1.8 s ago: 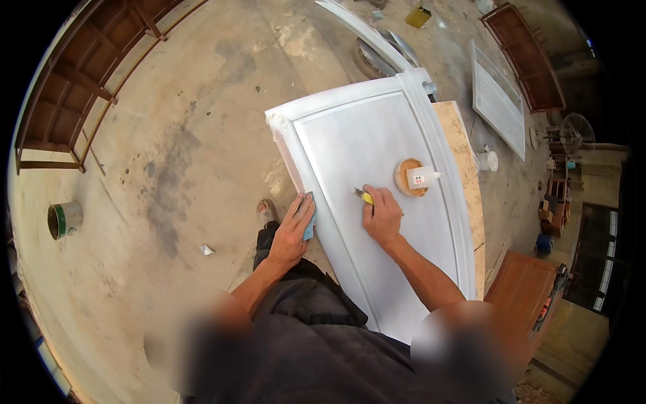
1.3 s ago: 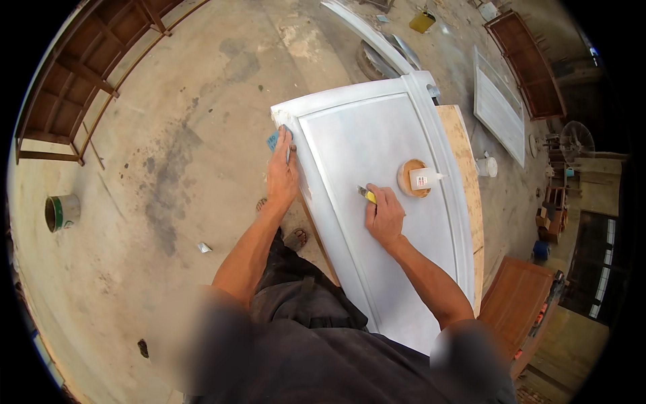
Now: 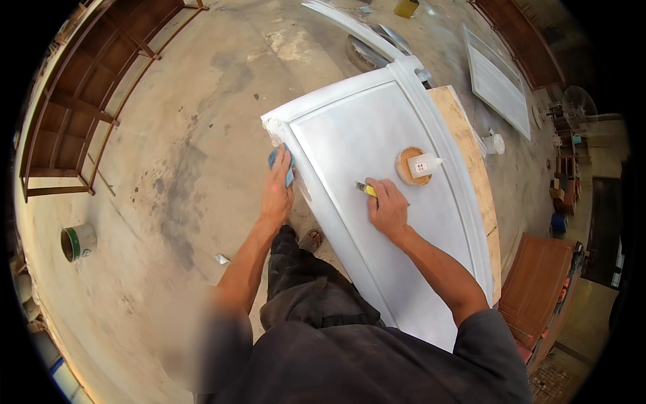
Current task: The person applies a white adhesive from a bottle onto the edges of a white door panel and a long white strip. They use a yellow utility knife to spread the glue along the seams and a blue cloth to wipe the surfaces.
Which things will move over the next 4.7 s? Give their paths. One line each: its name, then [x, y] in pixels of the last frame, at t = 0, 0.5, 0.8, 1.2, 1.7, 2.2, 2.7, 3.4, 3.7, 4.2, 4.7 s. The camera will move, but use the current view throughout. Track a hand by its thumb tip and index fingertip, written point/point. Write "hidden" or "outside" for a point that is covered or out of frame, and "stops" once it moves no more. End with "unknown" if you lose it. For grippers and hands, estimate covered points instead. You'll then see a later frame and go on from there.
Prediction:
blue sandpaper piece: [281, 167] [254, 130] [342, 228] [256, 117] [285, 193] [315, 245] [301, 216] [308, 224] [310, 228] [325, 262] [335, 285]
yellow utility knife: [371, 191] [366, 191] [363, 192] [364, 190] [365, 189] [365, 189] [365, 188] [366, 187] [367, 188] [365, 187] [353, 183]
left hand: [289, 173]/[290, 151] [273, 140]/[262, 116] [342, 226]/[345, 196] [276, 128]/[267, 106] [291, 199]/[297, 173] [303, 245]/[333, 231] [295, 224]/[312, 191] [301, 231]/[319, 201] [302, 240]/[323, 211] [316, 267]/[335, 243] [325, 288]/[349, 274]
right hand: [375, 197]/[371, 182] [370, 198]/[368, 183] [368, 198]/[366, 184] [368, 197]/[366, 184] [370, 196]/[369, 182] [369, 195]/[367, 182] [368, 196]/[366, 182] [370, 195]/[368, 181] [370, 194]/[368, 181] [370, 194]/[367, 181] [359, 192]/[358, 182]

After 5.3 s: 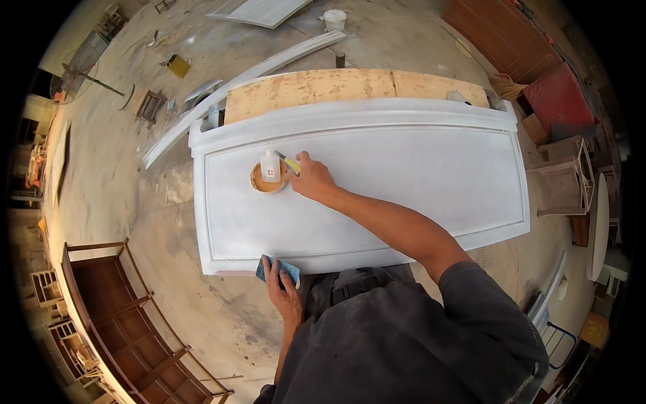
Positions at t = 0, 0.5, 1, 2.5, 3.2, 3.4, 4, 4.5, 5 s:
blue sandpaper piece: [279, 272] [266, 254] [342, 251] [522, 276] [522, 319] [521, 328] [519, 347] [505, 352] [504, 355]
yellow utility knife: [292, 164] [336, 176] [463, 331] outside outside outside [500, 396] [483, 385] [481, 388]
white glue bottle: [271, 167] [280, 174] [437, 300] [459, 389] [486, 393] [489, 392] [480, 378] [470, 366] [470, 367]
small bowl of orange filler: [268, 178] [277, 181] [428, 301] [461, 386] [487, 391] [489, 390] [480, 376] [469, 366] [469, 366]
long white wooden strip: [550, 286] [550, 286] [550, 286] [550, 286] [550, 286] [550, 286] [504, 356] [484, 355] [486, 357]
left hand: [282, 272]/[276, 260] [264, 254]/[269, 243] [337, 250]/[349, 243] [525, 277]/[525, 276] [477, 320]/[474, 316] [486, 323]/[484, 320] [518, 350]/[518, 347] [503, 354]/[503, 350] [503, 358]/[503, 353]
right hand: [289, 173]/[300, 161] [289, 186]/[299, 175] [423, 308]/[432, 304] [447, 387]/[444, 389] [476, 393]/[476, 394] [479, 393]/[478, 394] [471, 377]/[471, 378] [464, 364]/[463, 365] [456, 371]/[455, 372]

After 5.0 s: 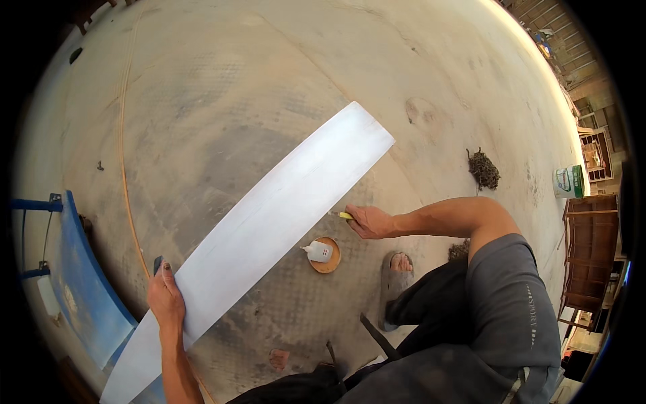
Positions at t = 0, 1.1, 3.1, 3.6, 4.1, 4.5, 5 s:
blue sandpaper piece: [157, 267] [216, 350] [160, 279] stops
long white wooden strip: [234, 252] [185, 301] [232, 259] [232, 258] [227, 263] [223, 264] [220, 270]
left hand: [165, 266]/[165, 266] [216, 375]/[228, 357] [149, 275]/[157, 268] stops
right hand: [351, 225]/[347, 216] [340, 261]/[333, 260] [303, 218]/[279, 193] [304, 219]/[285, 186] [283, 242]/[263, 202] [282, 242]/[262, 203] [273, 262]/[252, 221]

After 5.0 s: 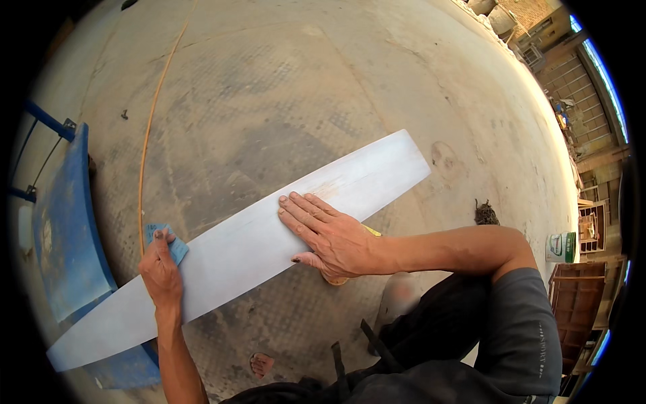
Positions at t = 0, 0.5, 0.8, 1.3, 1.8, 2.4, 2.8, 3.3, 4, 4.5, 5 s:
long white wooden strip: [239, 251] [236, 252] [234, 255] [236, 253] [255, 243] [253, 241] [256, 242] [253, 237] [262, 229] stops
left hand: [159, 234]/[164, 232] [160, 234]/[166, 231] [160, 233]/[166, 231] [159, 233]/[166, 231] [156, 235]/[163, 231] [153, 234]/[159, 230] [153, 234]/[158, 231] [153, 232]/[157, 229] [150, 231]/[155, 228] [148, 234]/[154, 230] [145, 235]/[152, 233]

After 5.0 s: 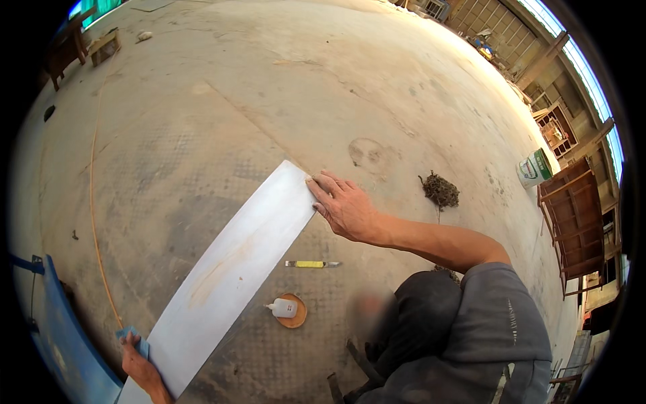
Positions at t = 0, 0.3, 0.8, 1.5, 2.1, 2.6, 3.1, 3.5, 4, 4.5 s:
long white wooden strip: [205, 304] [205, 303] [206, 303] [205, 303] [203, 309] [199, 318] [199, 317] [205, 309] stops
right hand: [316, 206]/[310, 181] [307, 205]/[309, 174] [300, 217]/[305, 182] [294, 233]/[294, 195] [308, 302]/[288, 299] [306, 319]/[303, 317] [305, 320]/[300, 319] [288, 225]/[287, 223] [297, 247]/[282, 215] [281, 261]/[268, 222]

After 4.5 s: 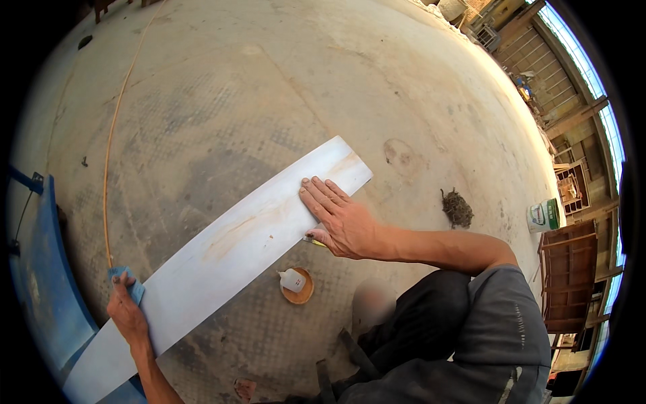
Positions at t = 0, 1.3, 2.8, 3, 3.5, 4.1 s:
right hand: [309, 231]/[305, 190] [290, 256]/[285, 204] [329, 199]/[343, 164] [322, 198]/[341, 163] [306, 232]/[314, 187] [305, 288]/[295, 272]

